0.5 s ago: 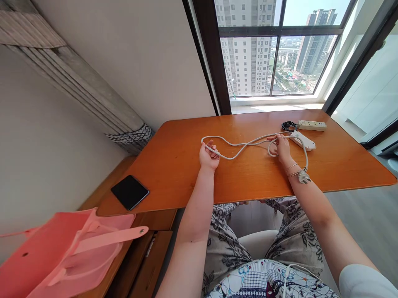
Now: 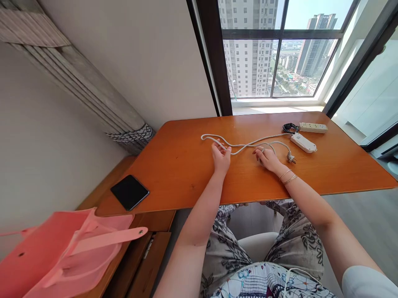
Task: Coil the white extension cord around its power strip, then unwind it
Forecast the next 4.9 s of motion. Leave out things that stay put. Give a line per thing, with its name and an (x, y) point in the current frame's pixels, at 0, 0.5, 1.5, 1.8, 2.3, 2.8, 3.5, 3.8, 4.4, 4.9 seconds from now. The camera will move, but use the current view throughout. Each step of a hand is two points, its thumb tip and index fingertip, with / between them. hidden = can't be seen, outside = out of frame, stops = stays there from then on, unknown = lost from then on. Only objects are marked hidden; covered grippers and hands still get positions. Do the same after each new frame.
cream power strip with black cord: (312, 127) (312, 127) (281, 124) (273, 137) (272, 141) (270, 142) (265, 146) (277, 142) (330, 134) (321, 133)
left hand: (229, 146)/(222, 141) (235, 149)/(234, 162) (240, 154)/(235, 165) (234, 147)/(239, 148) (251, 165)/(255, 158) (251, 161)/(249, 152) (242, 153)/(242, 151) (228, 147)/(229, 146) (178, 154)/(182, 152) (179, 148)/(184, 152)
right hand: (256, 149)/(255, 156) (260, 150)/(262, 154) (284, 120)/(281, 125) (262, 147)/(260, 148) (261, 168)/(257, 165) (262, 166)/(254, 169) (265, 154)/(256, 143) (272, 145)/(277, 135) (319, 132)/(334, 129) (314, 135)/(327, 125)

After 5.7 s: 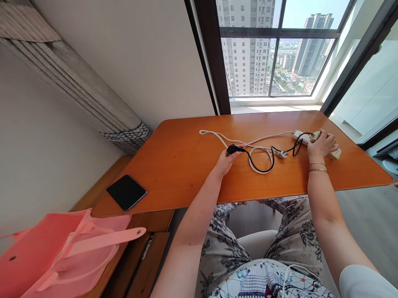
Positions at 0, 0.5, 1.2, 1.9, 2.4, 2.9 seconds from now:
white power strip with white cord: (250, 143) (250, 144) (231, 149) (231, 147) (229, 151) (225, 151)
cream power strip with black cord: (323, 142) (319, 142) (302, 138) (316, 131) (313, 127) (316, 110)
left hand: (241, 152)/(240, 147) (245, 158)/(246, 154) (159, 137)/(173, 138) (224, 136)/(216, 124) (280, 138)/(276, 121) (268, 137)/(271, 133)
right hand: (312, 141)/(319, 132) (304, 138)/(310, 129) (297, 146)/(303, 139) (303, 132)/(305, 123) (292, 130)/(287, 119) (296, 109)/(292, 99)

